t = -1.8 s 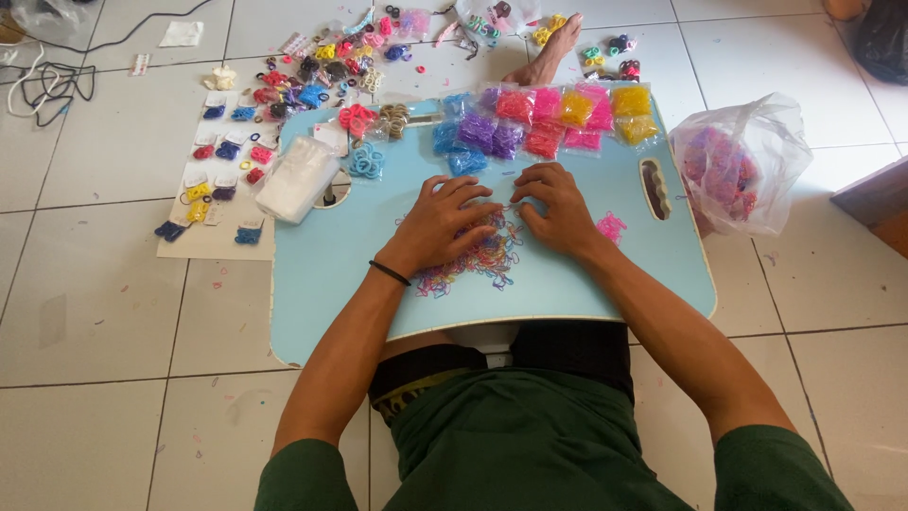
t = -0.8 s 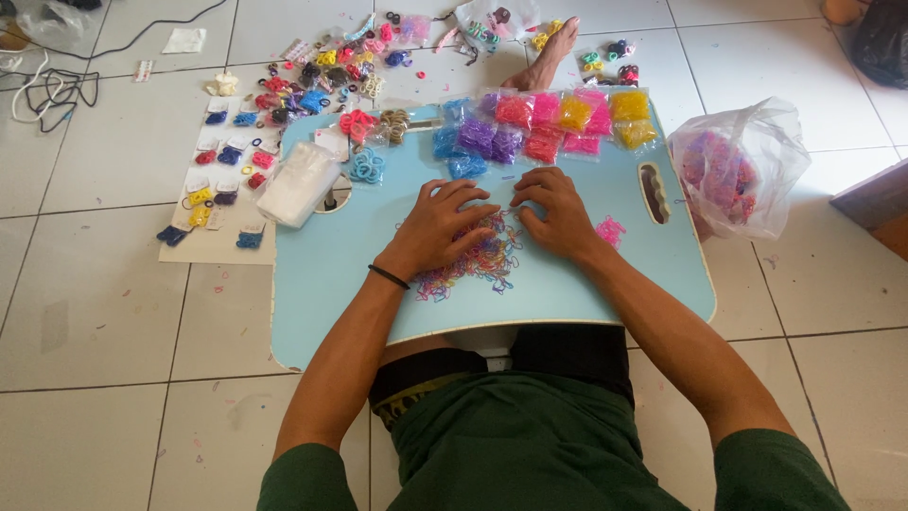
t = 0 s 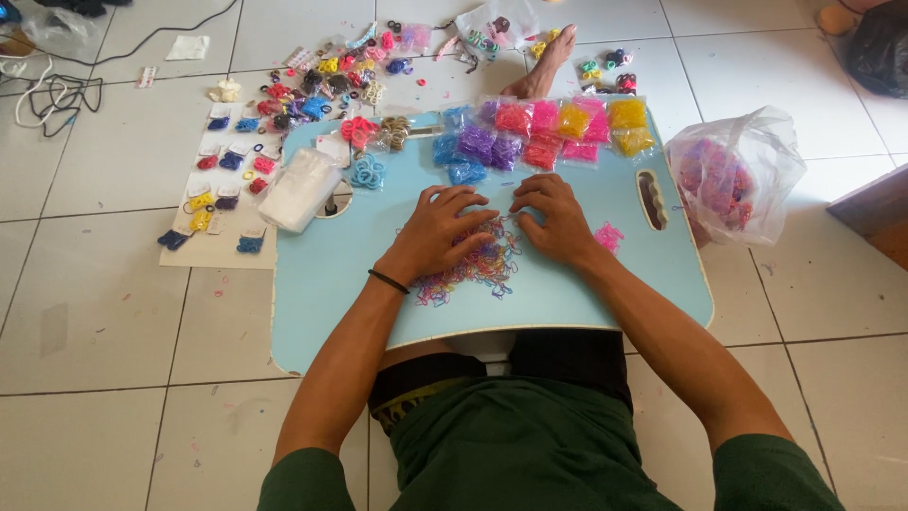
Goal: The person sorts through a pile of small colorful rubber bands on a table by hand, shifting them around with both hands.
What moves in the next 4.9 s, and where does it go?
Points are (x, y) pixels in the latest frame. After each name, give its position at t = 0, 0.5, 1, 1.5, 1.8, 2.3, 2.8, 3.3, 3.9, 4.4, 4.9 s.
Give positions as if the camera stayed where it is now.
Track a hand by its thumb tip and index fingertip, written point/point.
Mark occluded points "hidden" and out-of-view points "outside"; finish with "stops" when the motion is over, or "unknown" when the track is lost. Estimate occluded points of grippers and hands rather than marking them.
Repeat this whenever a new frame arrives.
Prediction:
pile of multicolored rubber bands: (471, 264) (471, 264) (471, 264) (471, 264) (471, 264) (471, 264) (472, 265) (473, 265) (449, 240) (453, 249) (470, 262)
left hand: (492, 236)/(495, 215) (491, 237)/(496, 217) (490, 237)/(496, 217) (489, 237)/(495, 216) (490, 236)/(494, 216) (490, 236)/(494, 216) (490, 238)/(496, 220) (497, 247)/(502, 232) (516, 273)/(526, 250) (506, 257)/(511, 240) (488, 241)/(494, 224)

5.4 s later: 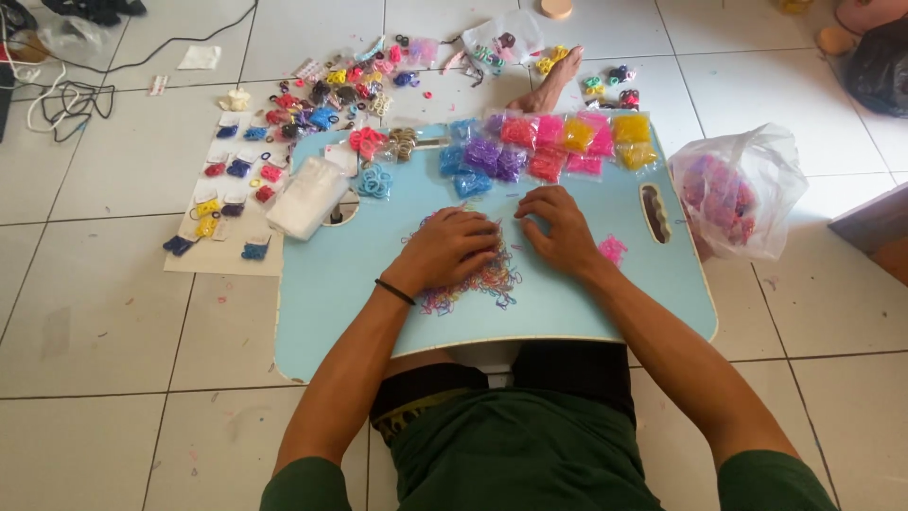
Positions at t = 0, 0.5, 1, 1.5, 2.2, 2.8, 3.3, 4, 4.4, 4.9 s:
left hand: (496, 256)/(500, 242) (484, 241)/(491, 226) (483, 238)/(488, 221) (474, 228)/(476, 214) (480, 234)/(482, 217) (474, 226)/(478, 216) (473, 228)/(479, 216) (470, 223)/(471, 213) (475, 229)/(478, 218) (481, 234)/(485, 223)
right hand: (525, 220)/(518, 217) (525, 220)/(518, 217) (512, 227)/(506, 213) (489, 245)/(486, 209) (503, 241)/(503, 229) (499, 248)/(491, 225) (494, 252)/(488, 228) (492, 257)/(488, 226) (499, 246)/(503, 220) (504, 236)/(514, 221)

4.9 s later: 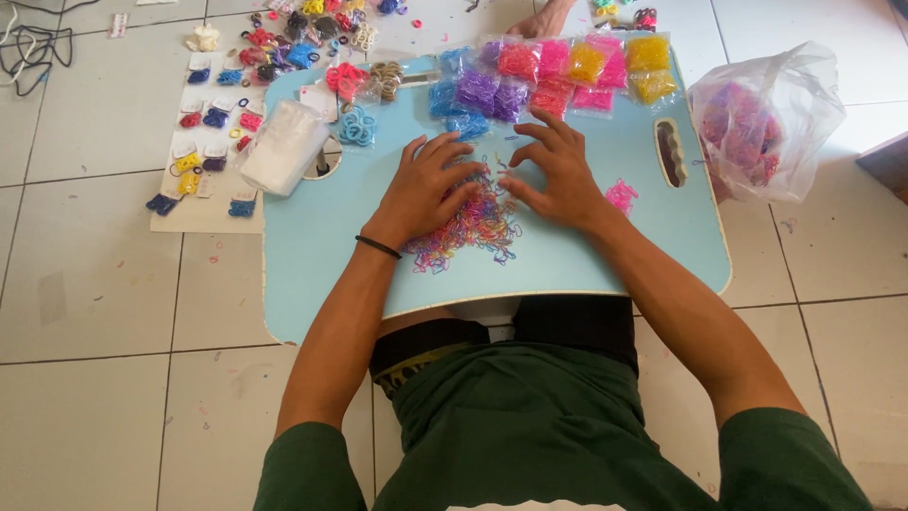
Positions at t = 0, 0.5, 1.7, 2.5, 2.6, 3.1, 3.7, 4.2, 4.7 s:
left hand: (476, 183)/(480, 169) (476, 181)/(479, 168) (483, 189)/(482, 183) (482, 186)/(484, 181) (486, 191)/(486, 189) (488, 194)/(493, 187) (487, 194)/(488, 185) (481, 188)/(482, 181) (480, 184)/(482, 178)
right hand: (501, 184)/(513, 166) (519, 161)/(515, 170) (514, 173)/(495, 173) (516, 181)/(496, 186) (510, 181)/(493, 187) (521, 167)/(512, 189) (519, 175)/(512, 190) (513, 196)/(503, 196) (610, 204)/(613, 204)

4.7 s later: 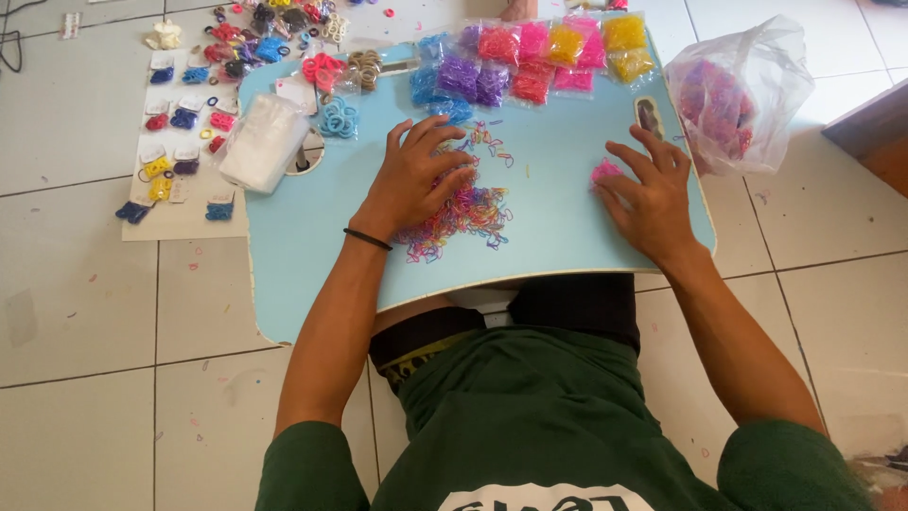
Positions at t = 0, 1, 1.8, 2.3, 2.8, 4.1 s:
left hand: (469, 170)/(470, 163) (485, 188)/(486, 188) (480, 180)/(481, 181) (483, 184)/(481, 188) (481, 182)/(487, 179) (479, 167)/(485, 158)
right hand: (598, 183)/(601, 183) (508, 207)/(501, 183) (503, 220)/(497, 192) (501, 215)/(499, 174) (502, 206)/(504, 169) (502, 211)/(507, 175)

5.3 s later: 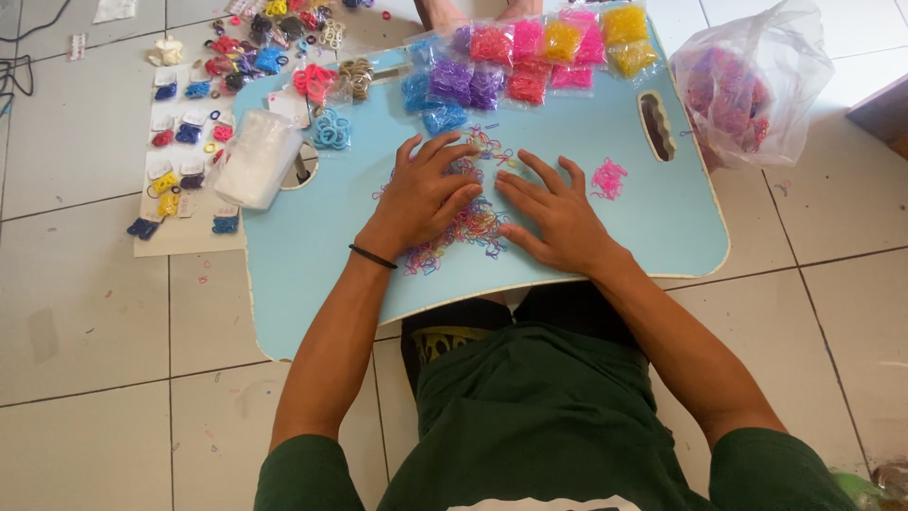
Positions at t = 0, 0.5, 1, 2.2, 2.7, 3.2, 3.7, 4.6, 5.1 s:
left hand: (478, 186)/(479, 187) (475, 183)/(480, 181) (475, 184)/(481, 178) (475, 184)/(481, 180) (478, 188)/(485, 186) (475, 185)/(481, 182) (474, 185)/(479, 185) (464, 177)/(475, 168) (468, 182)/(475, 182)
right hand: (498, 231)/(493, 186) (502, 224)/(499, 190) (495, 225)/(490, 186) (491, 234)/(482, 193) (493, 228)/(488, 186) (500, 222)/(501, 184) (492, 232)/(486, 191) (544, 250)/(537, 223) (489, 218)/(489, 177)

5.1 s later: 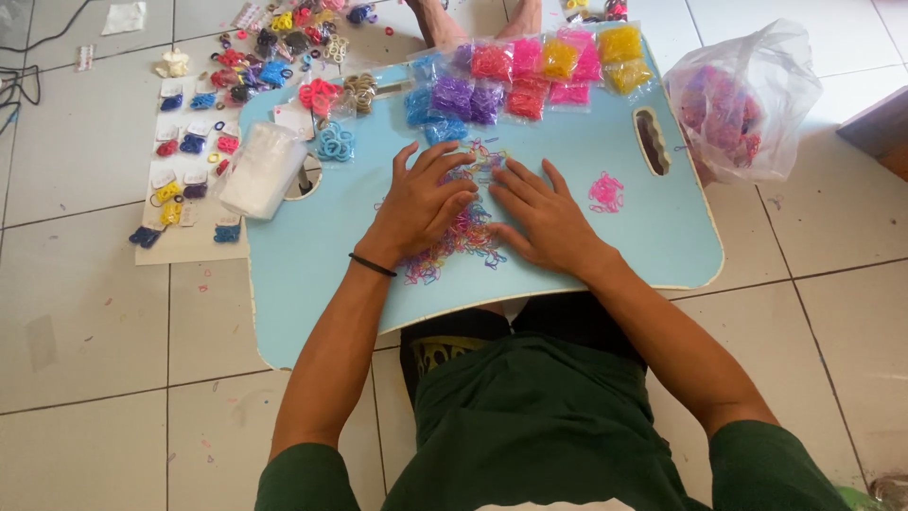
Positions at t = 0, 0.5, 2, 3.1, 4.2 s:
left hand: (468, 193)/(475, 193) (468, 191)/(468, 196) (474, 198)/(469, 208) (472, 198)/(468, 209) (480, 210)/(481, 210)
right hand: (488, 228)/(488, 189) (489, 246)/(482, 203) (487, 248)/(480, 200) (491, 245)/(487, 211) (493, 244)/(495, 225)

